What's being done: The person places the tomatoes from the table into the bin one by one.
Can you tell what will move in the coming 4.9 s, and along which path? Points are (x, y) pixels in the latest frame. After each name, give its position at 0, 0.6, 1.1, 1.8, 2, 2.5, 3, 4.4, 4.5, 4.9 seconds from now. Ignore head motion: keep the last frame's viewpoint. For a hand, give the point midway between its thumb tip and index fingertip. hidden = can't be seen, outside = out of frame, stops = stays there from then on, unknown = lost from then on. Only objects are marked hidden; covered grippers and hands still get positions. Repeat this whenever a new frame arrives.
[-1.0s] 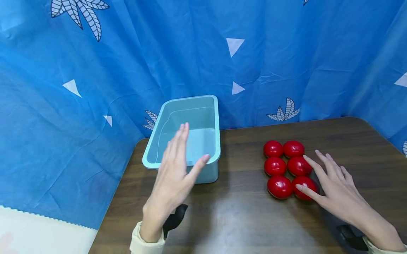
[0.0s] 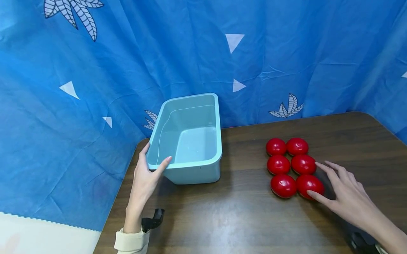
red tomato: (310, 187) (309, 186) (311, 186) (284, 152) (255, 141) (197, 120) (180, 114) (181, 138) stops
right hand: (315, 181) (308, 186) (312, 183) (286, 149) (256, 138) (195, 117) (176, 111) (179, 116) (180, 116) (198, 111)

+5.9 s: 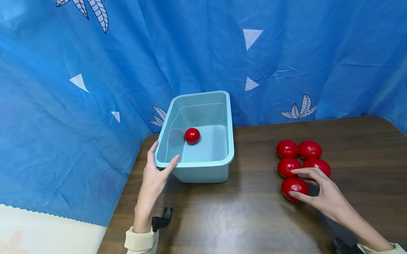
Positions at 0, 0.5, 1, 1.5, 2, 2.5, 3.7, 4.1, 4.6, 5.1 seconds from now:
red tomato: (294, 189) (295, 191) (296, 191) (284, 163) (230, 127) (197, 117) (191, 120) (192, 120) (204, 157) (204, 157)
right hand: (293, 184) (293, 190) (294, 188) (284, 159) (231, 120) (198, 114) (191, 117) (192, 117) (191, 114) (204, 115)

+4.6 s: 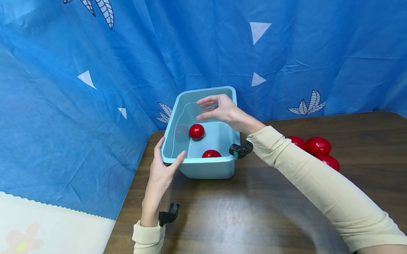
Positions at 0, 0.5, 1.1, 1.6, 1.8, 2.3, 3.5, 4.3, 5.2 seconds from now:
red tomato: (329, 163) (329, 163) (329, 163) (329, 163) (327, 167) (326, 169) (252, 111) (203, 102) (202, 104)
right hand: (197, 111) (211, 112) (302, 126) (328, 161) (323, 163) (322, 166) (251, 105) (200, 97) (198, 99)

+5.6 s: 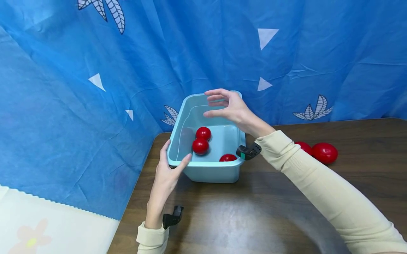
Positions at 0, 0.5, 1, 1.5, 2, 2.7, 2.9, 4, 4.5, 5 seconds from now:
red tomato: (324, 153) (324, 153) (324, 153) (324, 153) (325, 154) (328, 149) (318, 142) (206, 112) (205, 113) (224, 152)
right hand: (205, 103) (235, 105) (299, 124) (324, 145) (321, 149) (326, 145) (317, 135) (204, 106) (201, 111) (201, 110)

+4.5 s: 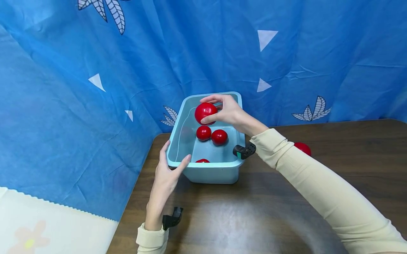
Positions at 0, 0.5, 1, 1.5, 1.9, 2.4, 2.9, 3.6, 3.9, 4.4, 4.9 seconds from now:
red tomato: (206, 113) (238, 150) stops
red tomato: (301, 171) (301, 171) (301, 171) (301, 171) (301, 171) (304, 168) (303, 169) (299, 165) (290, 148) (235, 123) (206, 113)
right hand: (202, 111) (201, 110) (221, 103) (273, 115) (303, 146) (304, 168) (300, 171) (297, 165) (290, 147) (235, 120) (204, 111)

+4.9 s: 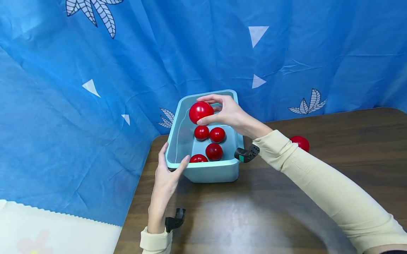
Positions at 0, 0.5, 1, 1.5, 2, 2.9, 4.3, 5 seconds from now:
red tomato: (201, 113) (218, 149) stops
red tomato: (300, 144) (300, 144) (300, 144) (300, 144) (300, 144) (300, 144) (207, 111) (210, 157)
right hand: (199, 111) (204, 109) (226, 105) (281, 117) (297, 136) (296, 140) (203, 109) (201, 112)

